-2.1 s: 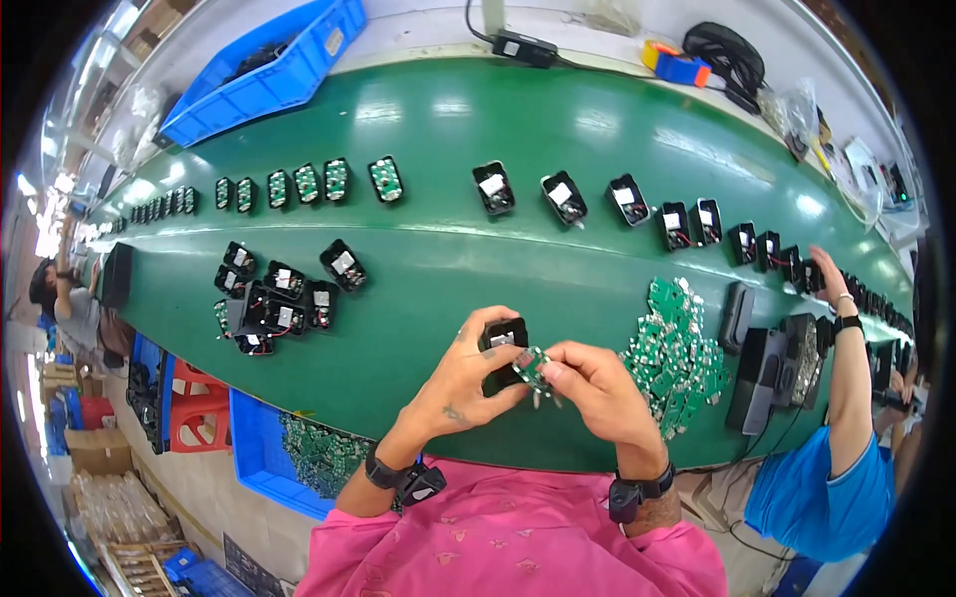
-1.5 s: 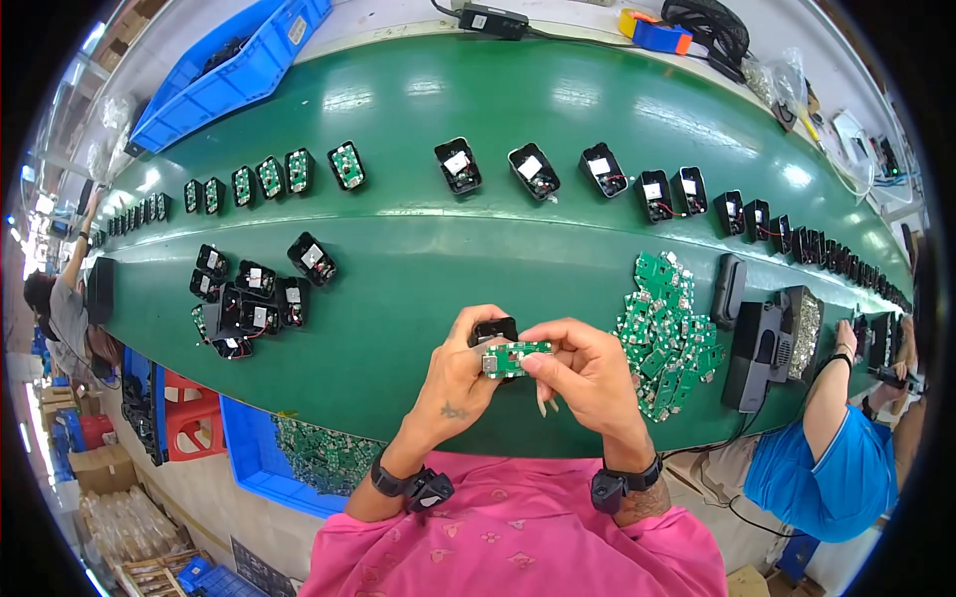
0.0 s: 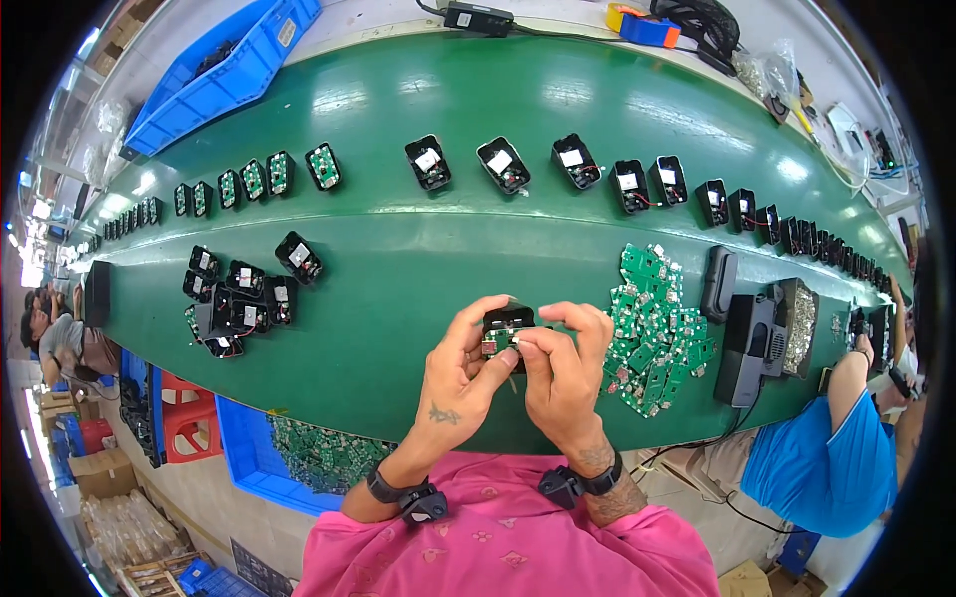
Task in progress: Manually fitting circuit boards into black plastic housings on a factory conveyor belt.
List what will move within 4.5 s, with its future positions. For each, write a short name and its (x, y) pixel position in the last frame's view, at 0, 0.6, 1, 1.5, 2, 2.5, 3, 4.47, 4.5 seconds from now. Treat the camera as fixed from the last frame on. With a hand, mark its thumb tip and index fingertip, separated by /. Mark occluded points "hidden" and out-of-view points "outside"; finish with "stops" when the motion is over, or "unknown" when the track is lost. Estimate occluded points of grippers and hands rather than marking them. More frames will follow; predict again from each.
green circuit board: (505, 340) (517, 330) (511, 334) (522, 333) (518, 340) (527, 321) (520, 329) (527, 331) (531, 332)
left hand: (511, 354)/(502, 299) (510, 351)/(497, 296) (498, 346)/(484, 296) (505, 349)/(514, 305) stops
right hand: (518, 345)/(522, 338) (545, 332)/(545, 329) (526, 348)/(533, 350) (533, 353)/(539, 352) (533, 355)/(541, 355) (532, 345)/(533, 340) (542, 337)/(548, 339) (553, 342)/(557, 344) (553, 345)/(557, 346)

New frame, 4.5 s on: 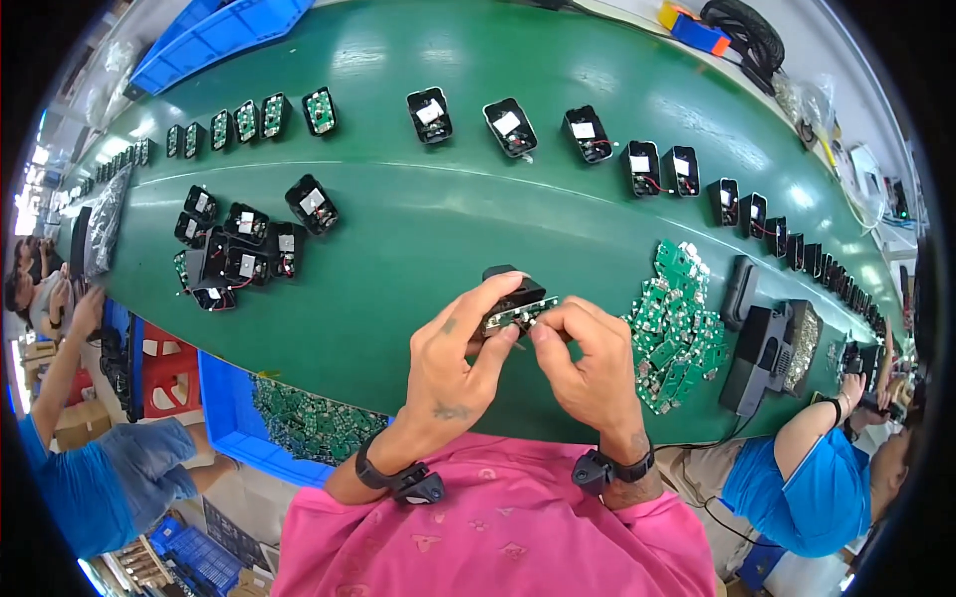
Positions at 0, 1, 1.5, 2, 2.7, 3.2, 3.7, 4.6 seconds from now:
black plastic housing: (514, 293) (524, 295) (522, 294) (531, 300) (569, 292) (543, 294) (530, 307) (457, 263)
green circuit board: (520, 313) (536, 320) (546, 313) (556, 306) (572, 327) (550, 310) (530, 310) (458, 261)
left hand: (508, 331)/(510, 275) (520, 332)/(528, 286) (528, 333)/(540, 292) (531, 334)/(542, 268) (561, 323)/(575, 281) (520, 327)/(527, 265) (518, 303)/(519, 271) (440, 267)/(441, 236)
right hand: (543, 330)/(547, 332) (549, 333)/(556, 337) (549, 326)/(557, 331) (577, 307)/(580, 308) (580, 320)/(589, 343) (555, 314)/(572, 335) (539, 307)/(542, 256) (461, 287)/(457, 239)

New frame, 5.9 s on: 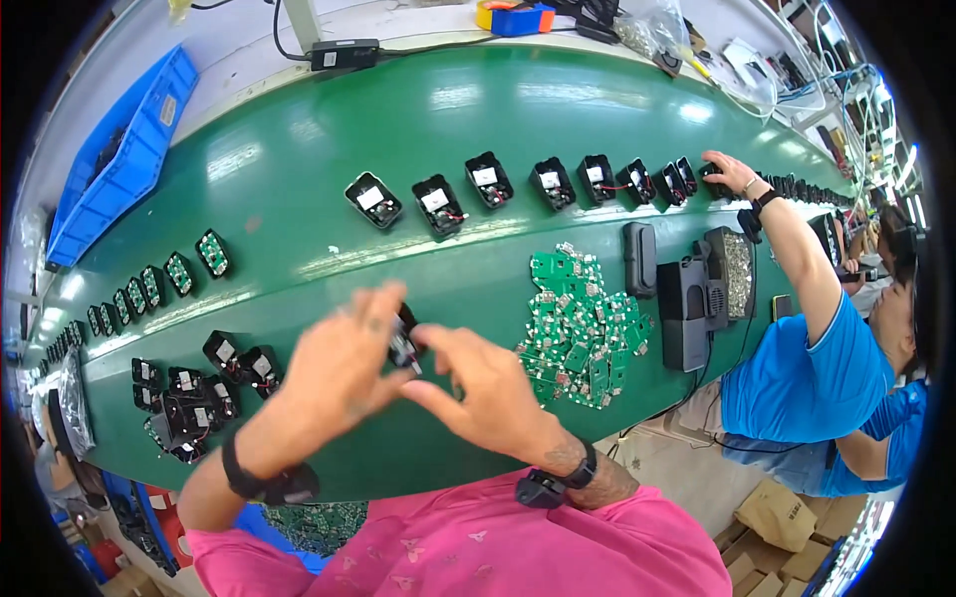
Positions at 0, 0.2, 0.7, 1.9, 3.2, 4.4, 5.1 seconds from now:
black plastic housing: (400, 337) (426, 375) (456, 386) (463, 351) (436, 359) (429, 362) (402, 337)
green circuit board: hidden hidden hidden (486, 363) (460, 376) (447, 380) (417, 347)
left hand: (393, 363)/(391, 286) (437, 427)/(444, 371) (456, 389)/(465, 402) (488, 380)/(479, 318) (459, 386)/(446, 332) (448, 390)/(442, 337) (411, 361)/(388, 312)
right hand: (424, 379)/(426, 344) (446, 397)/(444, 385) (563, 331)/(582, 306) (506, 381)/(510, 338) (488, 380)/(492, 381) (479, 390)/(483, 392) (449, 365)/(462, 362)

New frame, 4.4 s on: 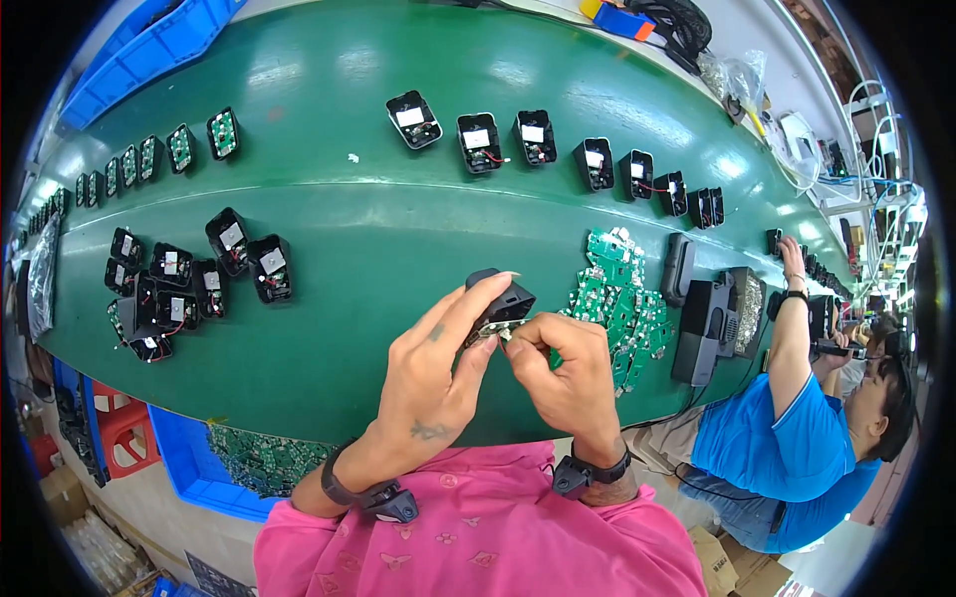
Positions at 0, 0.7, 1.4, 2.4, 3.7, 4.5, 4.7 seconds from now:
black plastic housing: (500, 298) (423, 272) (441, 293) (492, 303) (299, 121) stops
green circuit board: (500, 327) (439, 287) (449, 334) (492, 303) (298, 119) stops
black plastic housing: (414, 119) (414, 119) (414, 119) (414, 119) (401, 113) (509, 290) (508, 292)
left hand: (487, 339)/(507, 278) (446, 299)/(435, 240) (467, 313)/(466, 269) (488, 300)/(489, 271) (431, 134)/(412, 104) (518, 333)/(530, 311) (516, 331)/(530, 315)
right hand: (515, 349)/(518, 352) (488, 314)/(498, 316) (484, 307)/(489, 327) (504, 306)/(500, 255) (632, 248)/(638, 235) (566, 310)/(554, 303) (563, 313)/(552, 307)

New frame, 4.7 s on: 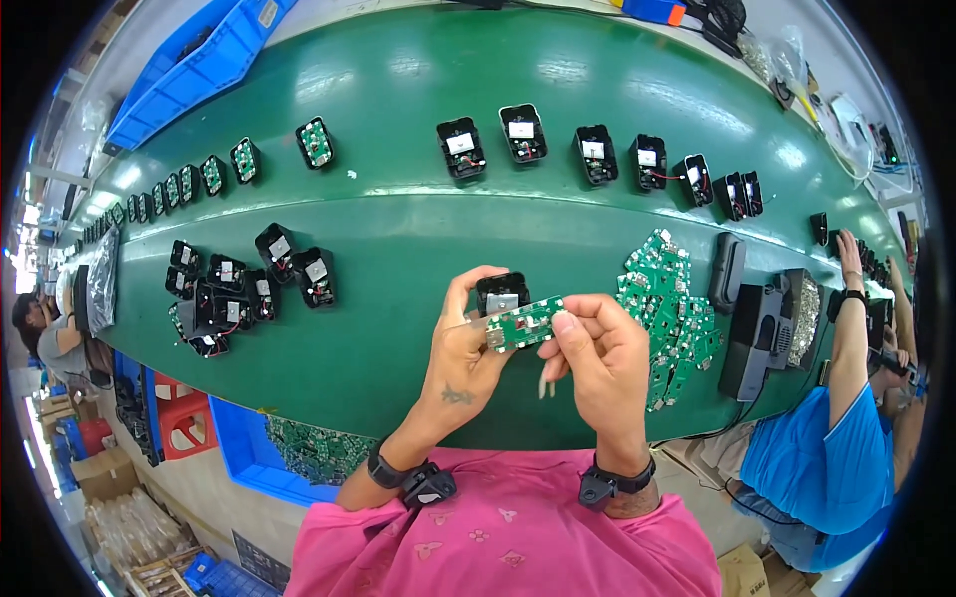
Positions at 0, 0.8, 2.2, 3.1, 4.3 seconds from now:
black plastic housing: (502, 296) (533, 303) (545, 299) (496, 319) (484, 316)
green circuit board: (524, 324) (517, 327) (554, 324) (525, 323) (483, 319)
left hand: (517, 335)/(531, 318) (534, 334)/(529, 269) (528, 342)/(550, 291) (532, 329)/(533, 271) (490, 310)/(497, 279)
right hand: (558, 318)/(551, 311) (530, 330)/(526, 316) (553, 345)/(558, 342) (586, 296)/(585, 304) (510, 316)/(511, 263)

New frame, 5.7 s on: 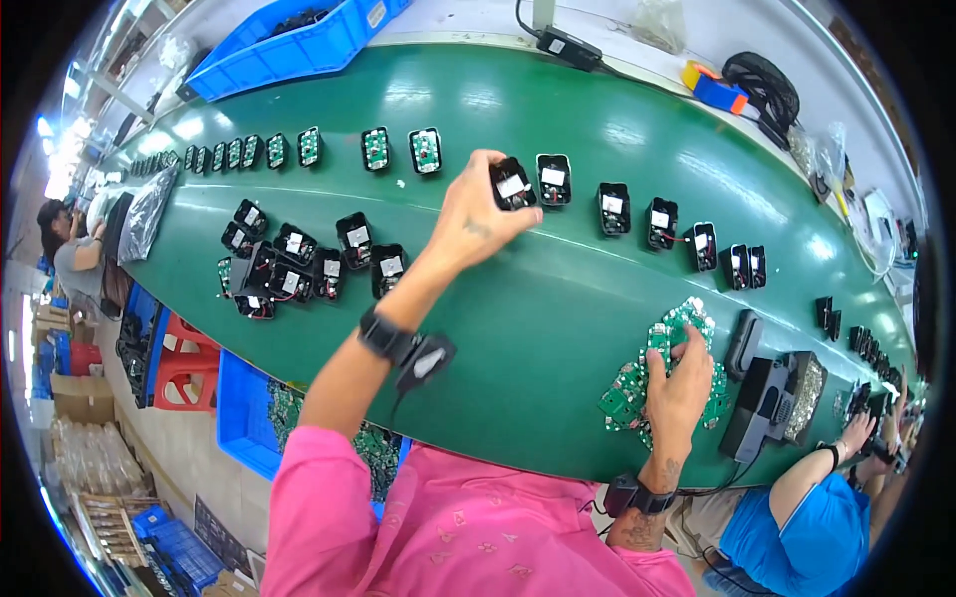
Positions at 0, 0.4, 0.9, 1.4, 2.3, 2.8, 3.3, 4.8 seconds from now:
black plastic housing: (511, 185) (548, 330) (559, 334) (574, 333) (580, 329) (588, 338) (578, 335) (587, 346)
green circuit board: hidden (654, 340) (558, 368) (575, 356) (583, 355) (596, 363) (581, 353) (582, 353)
left hand: (532, 215)/(507, 156) (559, 344)/(577, 321) (568, 368)/(597, 335) (568, 363)/(578, 313) (563, 358)/(572, 307) (562, 372)/(602, 338) (567, 369)/(571, 312) (573, 373)/(588, 321)
right hand: (659, 358)/(684, 333) (640, 352)/(636, 342) (569, 382)/(576, 345) (588, 371)/(599, 342) (585, 380)/(591, 378) (584, 383)/(588, 387) (595, 356)/(595, 354) (592, 372)/(599, 395)

